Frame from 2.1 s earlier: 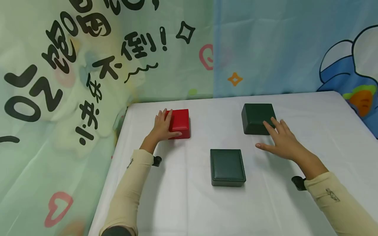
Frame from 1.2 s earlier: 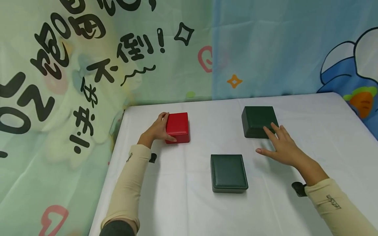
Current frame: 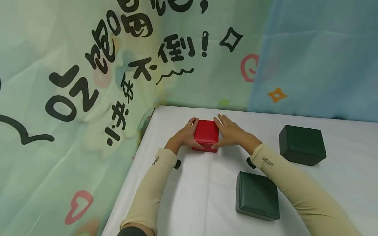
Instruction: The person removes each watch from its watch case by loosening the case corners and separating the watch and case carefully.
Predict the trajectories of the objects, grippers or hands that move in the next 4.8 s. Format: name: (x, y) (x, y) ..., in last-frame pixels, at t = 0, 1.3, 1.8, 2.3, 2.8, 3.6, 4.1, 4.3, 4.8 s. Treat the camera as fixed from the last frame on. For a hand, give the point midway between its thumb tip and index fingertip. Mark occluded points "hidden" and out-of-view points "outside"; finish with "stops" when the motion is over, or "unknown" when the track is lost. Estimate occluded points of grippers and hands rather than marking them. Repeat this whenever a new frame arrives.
left hand: (213, 131) (210, 133) (210, 132) (210, 132) (210, 132) (210, 127) (210, 119) (210, 114) (210, 110)

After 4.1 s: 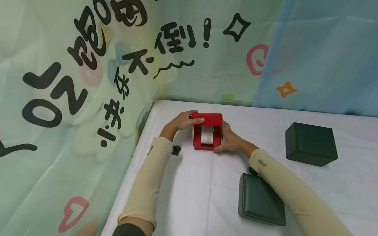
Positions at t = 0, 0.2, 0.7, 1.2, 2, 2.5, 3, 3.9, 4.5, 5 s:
cream wristwatch: (209, 134) (209, 134) (209, 134) (209, 134) (209, 131) (209, 132) (210, 130) (237, 134) (241, 136) (240, 136)
white watch cushion: (207, 136) (207, 136) (207, 136) (207, 136) (207, 134) (208, 135) (209, 133) (235, 136) stops
left hand: (212, 116) (212, 110) (212, 106) (206, 122) (219, 131) (220, 134) (221, 133) (246, 135) (250, 138) (247, 137)

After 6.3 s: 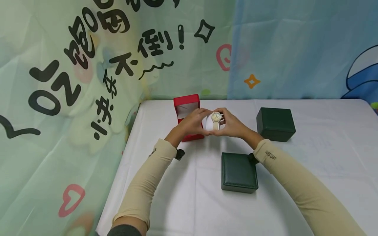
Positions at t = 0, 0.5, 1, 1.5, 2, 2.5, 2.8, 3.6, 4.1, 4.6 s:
cream wristwatch: (216, 120) (216, 121) (214, 120) (215, 122) (214, 121) (217, 119) (217, 118) (229, 113) (227, 123) (229, 128)
white watch cushion: (212, 123) (210, 124) (210, 123) (208, 125) (207, 124) (205, 124) (205, 123) (193, 125) stops
left hand: (223, 123) (222, 124) (222, 123) (219, 125) (218, 124) (216, 124) (216, 123) (206, 124) stops
right hand: (223, 122) (222, 123) (222, 122) (221, 123) (221, 123) (223, 122) (224, 120) (235, 114) (233, 121) (237, 125)

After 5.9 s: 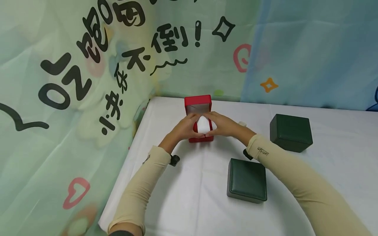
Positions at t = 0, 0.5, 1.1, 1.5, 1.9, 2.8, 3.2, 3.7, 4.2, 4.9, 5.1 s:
left hand: (215, 124) (212, 127) (211, 129) (210, 128) (211, 127) (211, 128) (221, 127) (264, 132) (276, 137) (286, 135) (286, 135)
right hand: (216, 123) (212, 126) (212, 129) (212, 127) (212, 128) (254, 121) (283, 127) (299, 133) stops

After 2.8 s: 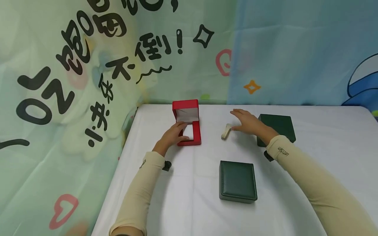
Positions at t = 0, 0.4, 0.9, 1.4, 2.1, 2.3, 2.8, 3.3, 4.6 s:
left hand: (200, 130) (210, 128) (250, 130) (262, 134) (271, 131) (271, 131) (269, 132) (271, 134) (274, 133)
right hand: (240, 120) (267, 124) (283, 129) (285, 128) (286, 130) (285, 128) (290, 108) (302, 104) (285, 134)

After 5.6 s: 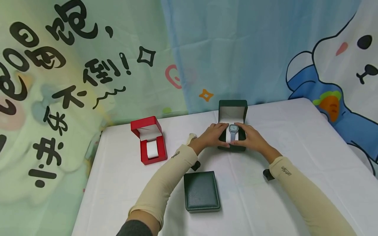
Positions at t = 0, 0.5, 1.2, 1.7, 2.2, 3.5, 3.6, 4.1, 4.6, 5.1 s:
blue-grey wristwatch: (233, 131) (234, 132) (229, 131) (228, 133) (232, 133) (234, 134) (234, 134) (238, 135) (243, 140) (235, 158)
right hand: (242, 132) (243, 132) (238, 131) (234, 132) (237, 132) (240, 135) (240, 134) (243, 136) (249, 134) (246, 145)

